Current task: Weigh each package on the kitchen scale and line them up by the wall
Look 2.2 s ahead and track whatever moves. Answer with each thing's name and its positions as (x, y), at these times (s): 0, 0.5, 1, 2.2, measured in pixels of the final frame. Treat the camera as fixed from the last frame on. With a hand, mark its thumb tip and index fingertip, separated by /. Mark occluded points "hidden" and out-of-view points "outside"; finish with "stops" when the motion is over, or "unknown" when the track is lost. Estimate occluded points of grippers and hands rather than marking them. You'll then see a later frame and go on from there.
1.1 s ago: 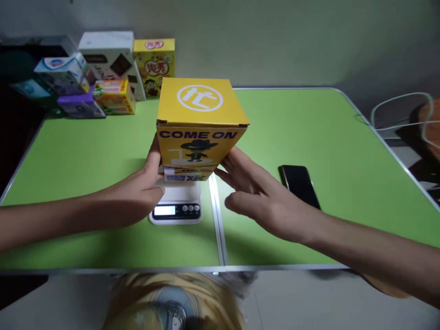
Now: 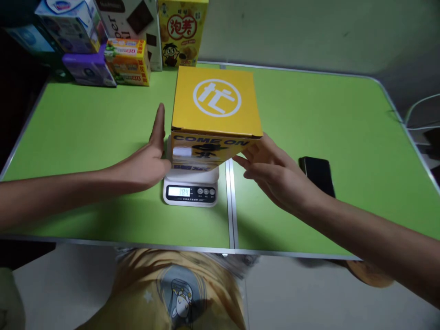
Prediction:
yellow "COME ON" box with white logo: (212, 121) (199, 119) (29, 67) (18, 62)
left hand: (176, 164)/(177, 110) (164, 166)/(174, 112) (38, 97)/(28, 79) (24, 99)/outside

